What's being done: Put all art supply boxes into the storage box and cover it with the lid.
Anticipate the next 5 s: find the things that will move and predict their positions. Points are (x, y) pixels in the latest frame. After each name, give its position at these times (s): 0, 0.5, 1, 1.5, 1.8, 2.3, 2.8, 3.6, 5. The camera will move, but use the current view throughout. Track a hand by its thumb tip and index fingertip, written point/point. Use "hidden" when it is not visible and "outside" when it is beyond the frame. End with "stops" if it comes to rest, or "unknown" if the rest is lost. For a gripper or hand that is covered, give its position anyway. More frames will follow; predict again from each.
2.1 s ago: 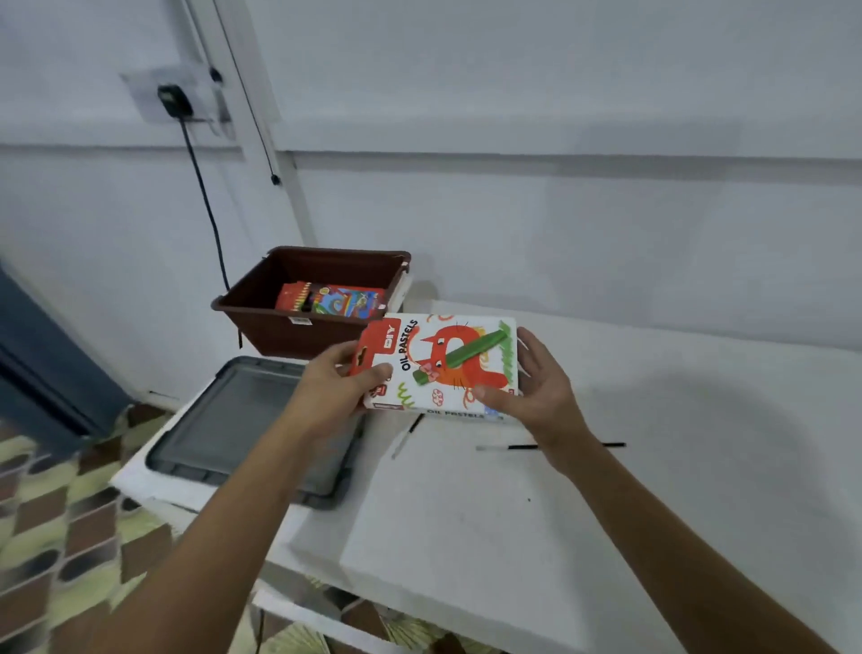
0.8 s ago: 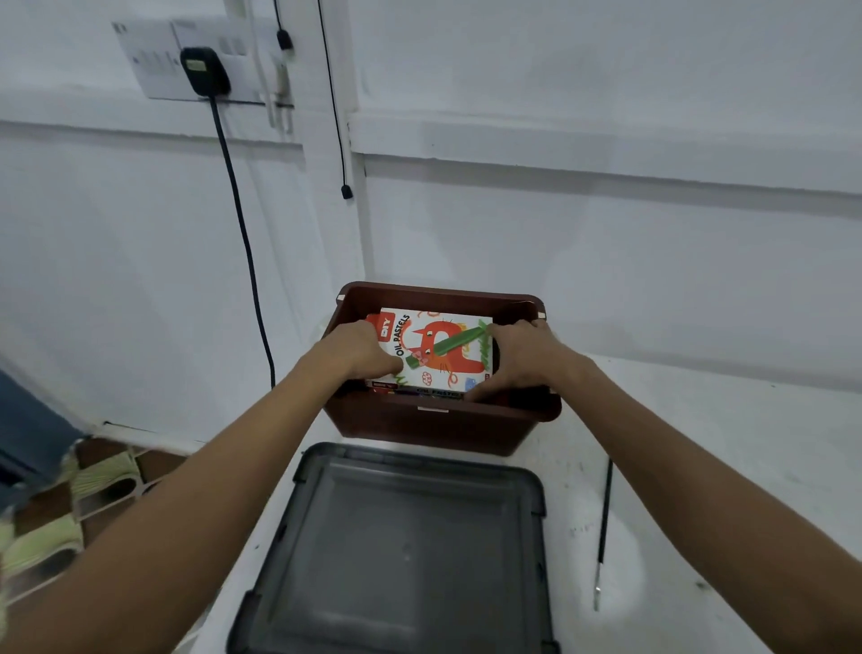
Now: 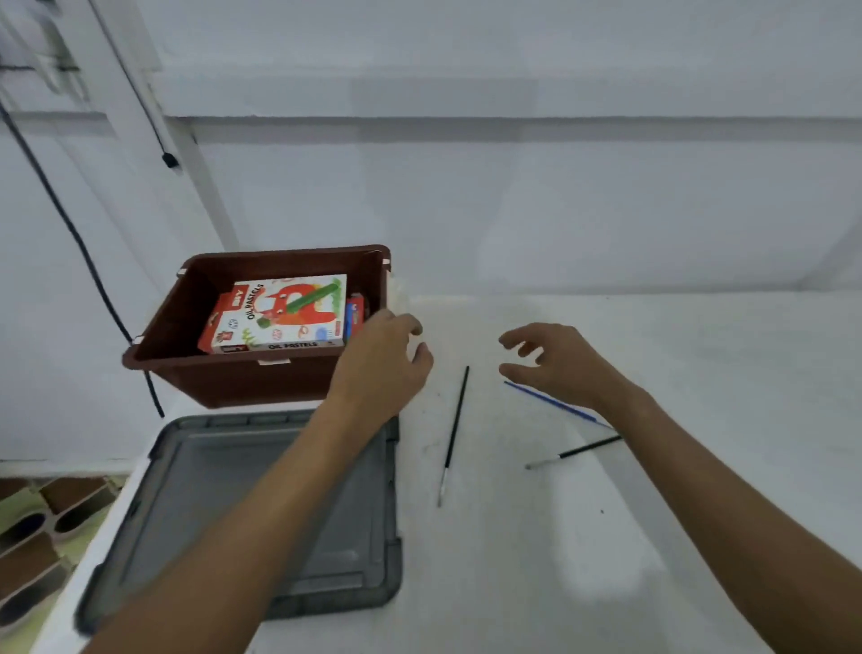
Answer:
black paintbrush: (454, 433) (478, 400) (495, 430) (496, 427) (508, 416) (519, 446) (574, 446) (570, 427) (292, 309)
black paintbrush: (576, 452) (585, 448) (578, 430) (588, 421) (599, 427) (599, 427) (596, 439) (578, 425) (295, 310)
blue paintbrush: (556, 403) (556, 403) (547, 422) (562, 404) (623, 367) (618, 401) (586, 438) (565, 420) (297, 309)
left hand: (425, 340)/(418, 326) (468, 413)/(465, 415) (494, 407)/(483, 385) (479, 414)/(484, 399) (483, 415)/(486, 416) (516, 442)/(514, 445) (574, 435)/(565, 435) (555, 437)/(556, 438) (275, 311)/(285, 304)
right hand: (499, 369)/(498, 343) (628, 444)/(621, 412) (601, 434)/(592, 422) (596, 418)/(588, 411) (665, 371)/(662, 361) (605, 385)/(610, 377) (604, 424)/(593, 406) (616, 450)/(606, 435) (416, 412)/(420, 379)

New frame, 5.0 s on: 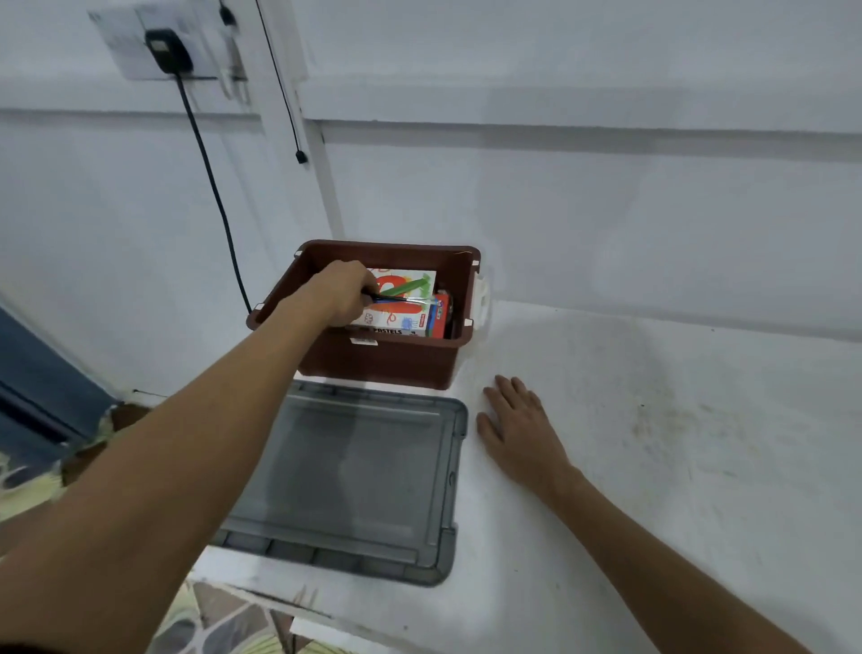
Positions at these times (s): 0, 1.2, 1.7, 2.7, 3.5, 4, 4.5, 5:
blue paintbrush: (387, 298) (390, 290) (394, 287) (363, 291) (363, 291) hidden hidden hidden
gray plastic lid: (343, 475) (343, 475) (343, 475) (330, 507) (327, 205) (364, 282) (368, 288) (372, 289)
left hand: (368, 297)/(377, 292) (377, 293)/(376, 274) (380, 290)/(377, 280) (233, 514)/(180, 494) (145, 179)/(203, 192) (261, 284)/(266, 272) (274, 290)/(282, 276) (286, 291)/(284, 300)
right hand: (483, 412)/(490, 381) (477, 400)/(489, 367) (476, 400)/(482, 374) (425, 517)/(427, 450) (455, 261)/(458, 239) (479, 289)/(459, 270) (461, 294)/(462, 275) (459, 294)/(466, 309)

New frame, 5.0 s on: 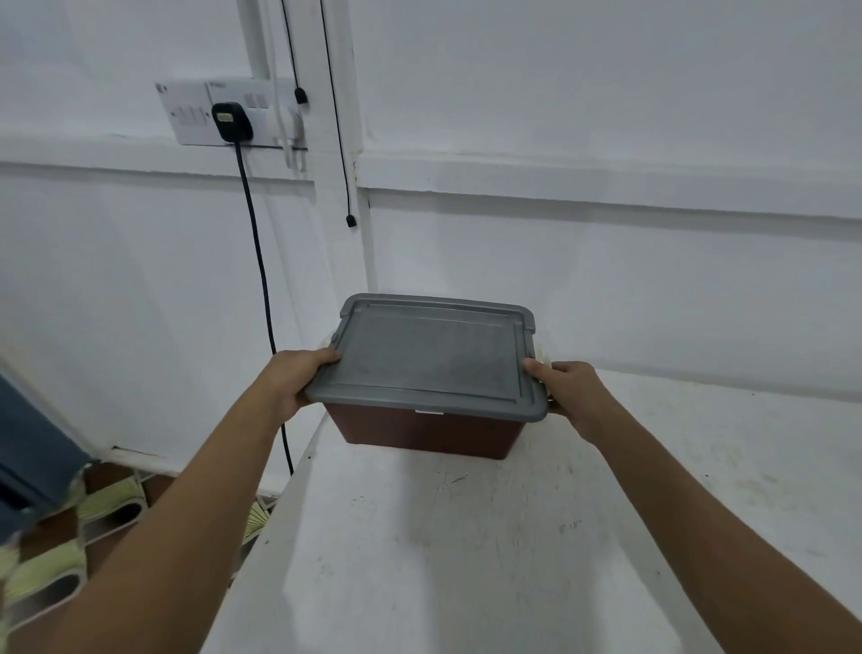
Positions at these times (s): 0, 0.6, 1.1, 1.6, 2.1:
gray plastic lid: (431, 355) (432, 354) (433, 354) (512, 380) (827, 494)
brown storage box: (428, 392) (428, 392) (428, 392) (513, 422) (845, 561)
left hand: (340, 355)/(333, 363) (333, 341)/(333, 362) (350, 347)/(336, 360) (439, 374)/(430, 370) (732, 489)/(718, 501)
right hand: (523, 361)/(525, 375) (529, 355)/(542, 379) (516, 366)/(527, 356) (611, 399)/(618, 361) outside

